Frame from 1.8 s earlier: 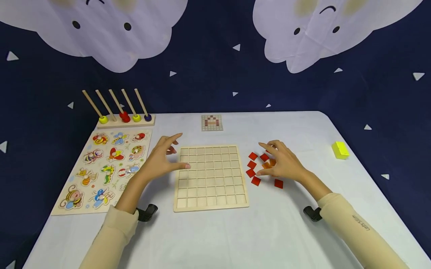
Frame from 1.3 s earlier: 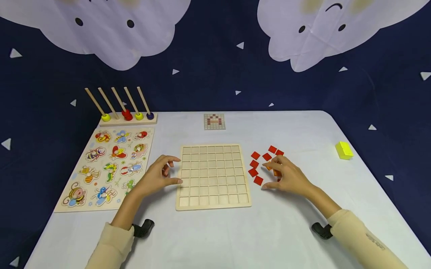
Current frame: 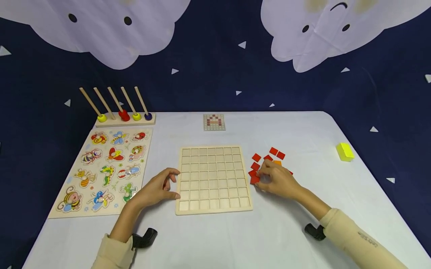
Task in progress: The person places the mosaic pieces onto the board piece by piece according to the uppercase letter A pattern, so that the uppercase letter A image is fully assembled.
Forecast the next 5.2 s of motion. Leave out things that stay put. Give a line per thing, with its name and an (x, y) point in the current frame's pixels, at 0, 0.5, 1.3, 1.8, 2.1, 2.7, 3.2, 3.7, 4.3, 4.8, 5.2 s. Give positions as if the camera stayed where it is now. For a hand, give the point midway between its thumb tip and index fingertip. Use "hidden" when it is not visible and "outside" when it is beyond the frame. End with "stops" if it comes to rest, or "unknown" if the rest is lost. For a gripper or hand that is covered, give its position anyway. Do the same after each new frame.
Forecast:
red square mosaic tile: (255, 180) (235, 165) (214, 152) stops
red square mosaic tile: (253, 173) (253, 173) (253, 173) (253, 173) (253, 173) (253, 173) (253, 175) (246, 170) (214, 161) (204, 158) (203, 159)
right hand: (258, 182) (237, 166) (216, 153) (213, 155) (215, 155) (252, 175) (254, 178) (247, 173) (214, 162) (204, 160) (203, 162)

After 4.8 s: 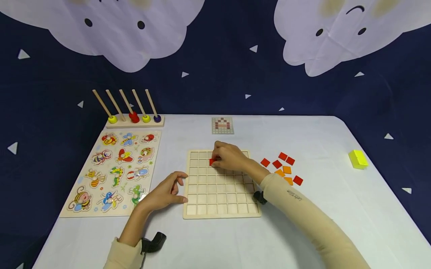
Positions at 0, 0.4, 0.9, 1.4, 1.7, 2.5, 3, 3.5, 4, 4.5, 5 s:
red square mosaic tile: (265, 162) (265, 162) (265, 162) (265, 162) (266, 162) (232, 164) (209, 169) (201, 169) stops
right hand: (212, 164) (211, 165) (235, 159) (265, 162) (266, 163) (232, 167) (210, 171) (203, 171) (202, 171) (232, 166) (261, 171)

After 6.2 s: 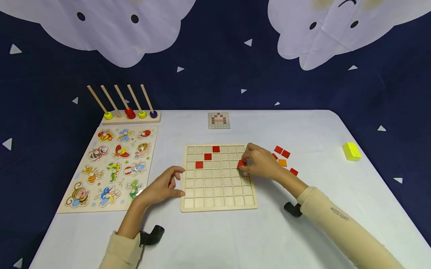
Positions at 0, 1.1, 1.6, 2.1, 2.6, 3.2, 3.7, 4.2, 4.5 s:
red square mosaic tile: (241, 164) (201, 173) stops
red square mosaic tile: (274, 156) (274, 156) (274, 156) (274, 156) (273, 156) (272, 157) (270, 157) (241, 163) (221, 172)
right hand: (242, 166) (202, 175) (200, 176) (210, 169) (252, 161) (275, 159) (273, 159) (243, 166) (223, 174)

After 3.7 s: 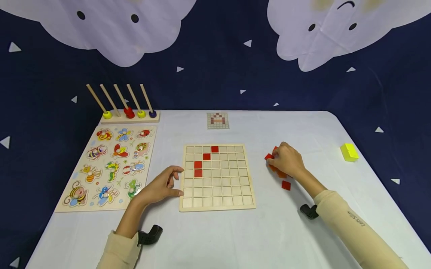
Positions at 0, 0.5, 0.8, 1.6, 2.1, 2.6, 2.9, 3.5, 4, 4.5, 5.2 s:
red square mosaic tile: (269, 158) (240, 163) (219, 172) (197, 181) stops
red square mosaic tile: (275, 149) (275, 149) (275, 149) (275, 149) (275, 149) (275, 149) (275, 149) (275, 149) (249, 150) (224, 155) (224, 156)
right hand: (272, 160) (241, 167) (222, 174) (200, 184) (209, 177) (263, 151) (275, 150) (278, 151) (251, 152) (226, 156) (226, 158)

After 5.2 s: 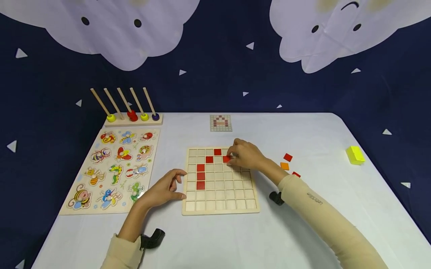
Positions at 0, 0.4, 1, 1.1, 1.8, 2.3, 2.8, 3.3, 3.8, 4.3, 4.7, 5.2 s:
red square mosaic tile: (288, 157) (288, 157) (288, 156) (288, 156) (267, 158) (244, 164) (236, 165) stops
red square mosaic tile: (296, 175) (296, 175) (296, 175) (296, 175) (296, 175) (296, 175) (296, 175) (296, 175) (296, 175) (296, 175) (296, 175) (277, 170)
right hand: (229, 160) (265, 153) (290, 158) (290, 159) (269, 160) (246, 166) (237, 167) (238, 167) (277, 167) (299, 173) (299, 179) (279, 173)

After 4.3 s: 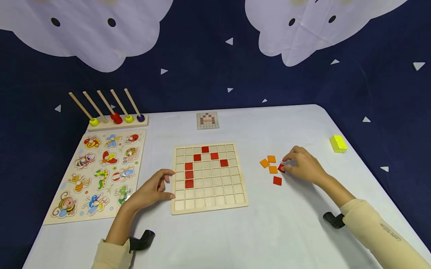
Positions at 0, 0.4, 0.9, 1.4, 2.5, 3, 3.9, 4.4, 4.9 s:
red square mosaic tile: (282, 168) (282, 168) (263, 164) (227, 170) stops
red square mosaic tile: (277, 181) (277, 181) (277, 181) hidden hidden (277, 180) (243, 180) (228, 180) (227, 180)
right hand: (285, 165) (285, 171) (265, 166) (230, 171) (264, 176) (279, 183) (245, 184) (228, 181) (229, 180)

